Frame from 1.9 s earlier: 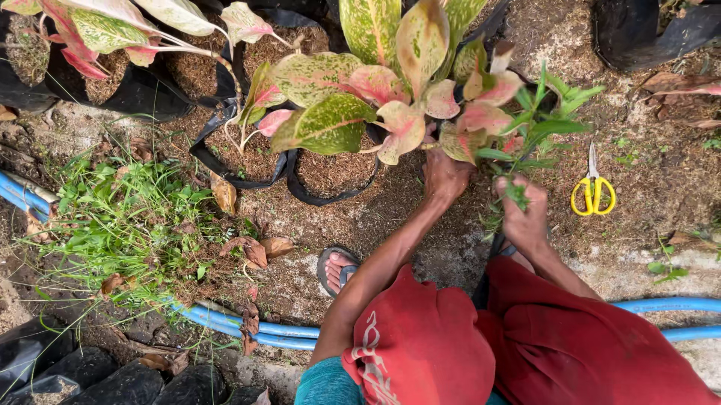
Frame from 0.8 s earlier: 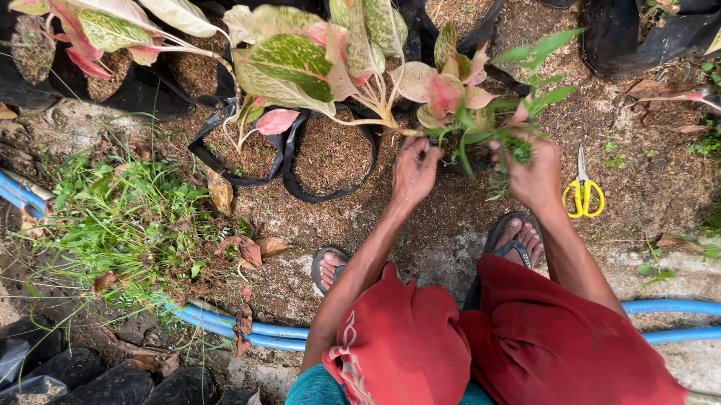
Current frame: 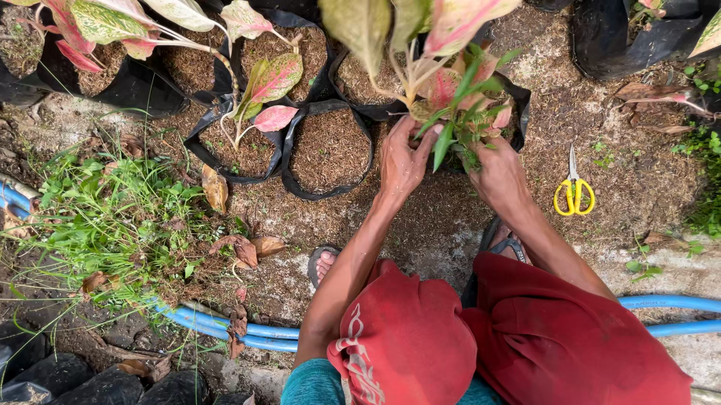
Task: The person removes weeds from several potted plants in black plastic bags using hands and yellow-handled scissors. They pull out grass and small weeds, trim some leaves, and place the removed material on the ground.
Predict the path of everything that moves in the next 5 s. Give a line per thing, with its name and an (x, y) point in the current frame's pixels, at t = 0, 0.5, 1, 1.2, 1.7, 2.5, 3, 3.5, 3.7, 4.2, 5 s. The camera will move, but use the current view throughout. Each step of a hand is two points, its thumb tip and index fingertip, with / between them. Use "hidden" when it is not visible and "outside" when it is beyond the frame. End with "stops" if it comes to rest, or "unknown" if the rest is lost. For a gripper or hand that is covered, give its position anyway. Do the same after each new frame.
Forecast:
yellow-handled scissors: (573, 189) (573, 189) (573, 189) (573, 189) (573, 189) (573, 189) (573, 189) (573, 189) (573, 189) (603, 189) (618, 231)
large pink-and-green plant in black bag: (471, 118) (481, 124) (476, 120) (472, 121) (478, 125) (473, 124) (475, 133) (475, 131) (452, 127) (455, 138) (455, 138)
bunch of long-leaved weeds: (469, 118) (556, 138) (486, 152) (457, 147) (485, 152) (480, 143) (166, 238) hidden hidden hidden hidden
left hand: (440, 130)/(433, 123) (442, 134)/(429, 123) (442, 156)/(431, 169) (445, 158)/(434, 164) (425, 158)/(435, 171) (416, 167)/(430, 178) (443, 193)/(437, 178) (448, 166)/(447, 178) (410, 155)/(418, 165) (417, 185)/(424, 198) (707, 137)/(706, 133)
right hand: (469, 160)/(469, 143) (549, 148)/(548, 147) (506, 162)/(499, 150) (492, 168)/(487, 163) (490, 162)/(477, 151) (479, 162)/(472, 157) (197, 269)/(181, 228) (449, 218)/(440, 204) (521, 172)/(517, 168) (564, 193)/(584, 180) (590, 247)/(605, 233)

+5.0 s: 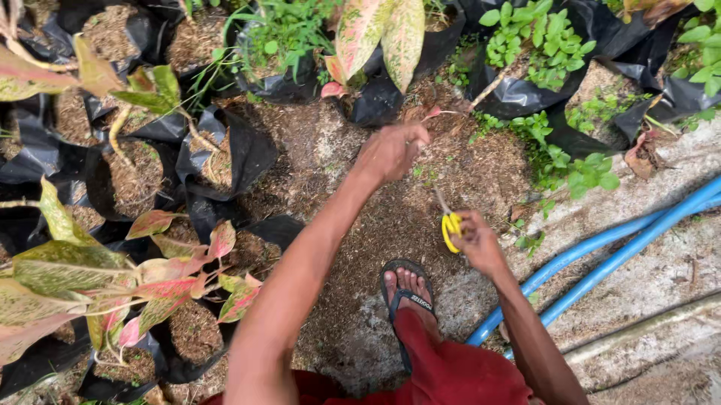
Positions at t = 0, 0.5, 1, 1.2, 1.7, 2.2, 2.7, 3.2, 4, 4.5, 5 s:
yellow-handled scissors: (449, 223) (508, 183) (497, 151) (518, 154) (504, 140) (497, 133) (491, 143) (514, 144) (484, 149) (471, 146) (395, 230)
stem cutting with one pink leaf: (444, 111) (444, 111) (445, 107) (447, 102) (442, 104) (409, 116) (407, 126) (430, 152) stops
dry brown leaf: hidden hidden hidden hidden hidden hidden hidden (430, 104) (429, 95) (314, 258) outside
left hand: (416, 142)/(417, 137) (422, 173)/(419, 167) (475, 117)/(457, 104) (472, 107)/(468, 93) (460, 101)/(460, 82) (447, 117)/(436, 109) (445, 124)/(439, 135) (430, 142)/(445, 156) (461, 115)/(445, 131) (427, 106)/(423, 115) outside
right hand: (453, 240)/(457, 220) (486, 198)/(517, 188) (480, 154)/(517, 153) (494, 159)/(533, 161) (491, 137)/(504, 155) (493, 133)/(502, 147) (486, 146)/(513, 148) (507, 156)/(527, 144) (480, 152)/(513, 140) (463, 156)/(480, 141) (398, 247)/(395, 228)

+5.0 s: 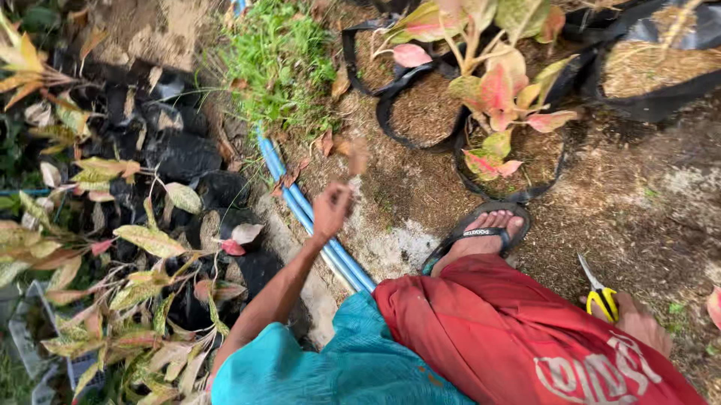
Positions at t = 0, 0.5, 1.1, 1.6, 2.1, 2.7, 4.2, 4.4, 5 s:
yellow-handled scissors: (599, 295) (708, 341) stops
stem cutting with one pink leaf: (714, 306) (714, 306) outside outside outside outside outside outside outside
left hand: (351, 188)/(352, 195) (414, 201)/(406, 196) outside outside outside outside outside outside outside
right hand: (593, 308)/(616, 301) outside outside outside outside outside outside outside outside

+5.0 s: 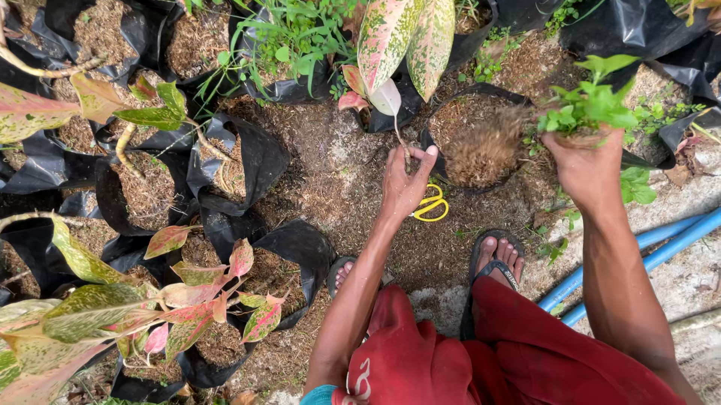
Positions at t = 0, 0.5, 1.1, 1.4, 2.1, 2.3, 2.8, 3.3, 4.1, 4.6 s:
stem cutting with one pink leaf: (390, 110) (394, 79) (390, 110) (341, 129) (371, 130) (381, 129) (393, 117) (418, 120) (450, 134) (456, 142)
black plastic bag of soil: (479, 139) (467, 129) (433, 149) (382, 156) (389, 171) stops
bunch of round-leaved weeds: (588, 104) (499, 107) (520, 141) (469, 160) (468, 52) (461, 59) (466, 42) (453, 170) (595, 184) (531, 220)
left hand: (434, 154)/(417, 156) (444, 144)/(414, 136) (370, 162)/(368, 182) (321, 178)/(320, 195) (352, 180)/(343, 201) (361, 179)/(353, 198) (366, 169)/(353, 193) (390, 170)/(381, 188) (410, 185)/(409, 188) (422, 192)/(419, 203)
right hand: (533, 138)/(537, 122) (489, 142)/(482, 130) (509, 163)/(550, 130) (498, 178)/(485, 149) (456, 77)/(486, 38) (468, 87)/(460, 68) (459, 70)/(482, 39) (477, 187)/(470, 158) (550, 204)/(589, 179) (538, 222)/(554, 207)

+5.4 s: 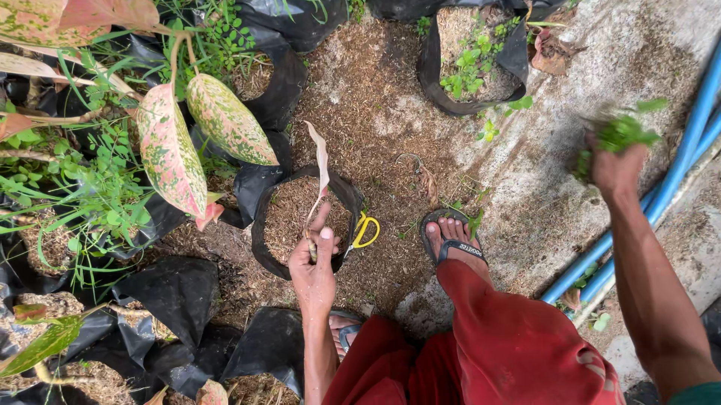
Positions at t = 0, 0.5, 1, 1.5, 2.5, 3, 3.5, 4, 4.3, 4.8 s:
stem cutting with one pink leaf: (322, 169) (317, 177) (309, 176) (308, 186) (157, 225) (253, 219) (258, 263) (247, 254) (241, 256) (178, 367)
black plastic bag of soil: (304, 220) (304, 220) (304, 220) (304, 220) (304, 220) (304, 220) (315, 234) (303, 236) (300, 235) (308, 232)
bunch of round-leaved weeds: (615, 137) (479, 138) (475, 190) (414, 192) (551, 176) stops
left hand: (326, 233)/(334, 248) (318, 235)/(327, 248) (312, 239)/(321, 252) (307, 253)/(322, 255) (246, 252)/(257, 240) (290, 257)/(284, 242) (295, 270)/(277, 282) (290, 274)/(290, 292) (294, 273)/(298, 290) (288, 279)/(297, 289)
right hand: (591, 139)/(597, 129) (471, 144)/(466, 139) (471, 198)/(465, 181) (415, 218)/(399, 194) (407, 210)/(407, 201) (313, 253)/(308, 246) (339, 229)/(326, 229) (324, 242)/(318, 222) (324, 249)/(298, 219) (348, 210)/(359, 205)

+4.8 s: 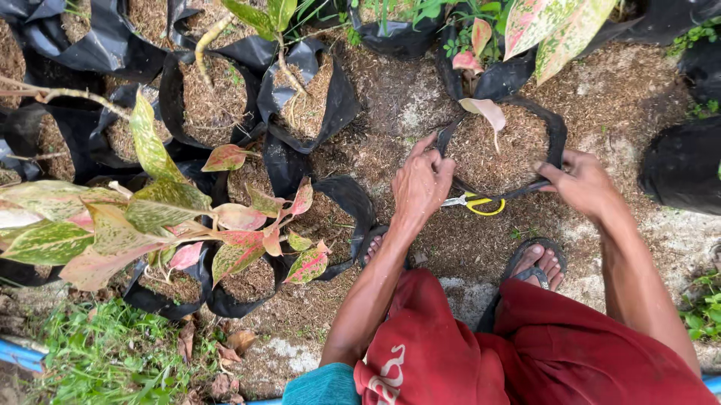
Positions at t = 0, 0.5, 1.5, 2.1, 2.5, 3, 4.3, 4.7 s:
black plastic bag of soil: (500, 149) (374, 158) stops
small pink seedling in black bag: (493, 70) (493, 70) (492, 143) (487, 145) (496, 141) (498, 148) (497, 140) (499, 136)
bunch of feathery weeds: hidden hidden (483, 96) (458, 122) (571, 152) (568, 172) hidden hidden
small green weed tuft: hidden hidden hidden hidden hidden (502, 147) (550, 101) (513, 120)
left hand: (445, 165)/(436, 180) (334, 172)/(324, 179) (479, 157)/(466, 119) (472, 161)/(459, 137) (488, 174)/(486, 141) (482, 173)/(487, 153) (480, 164)/(485, 149) (486, 163)/(491, 146)
right hand: (542, 168)/(549, 173) (462, 121)/(462, 114) (490, 178)/(496, 169) (487, 154)/(481, 147) (522, 161)/(517, 161) (566, 175)/(563, 168) (544, 102)/(535, 104) (510, 117)/(505, 114)

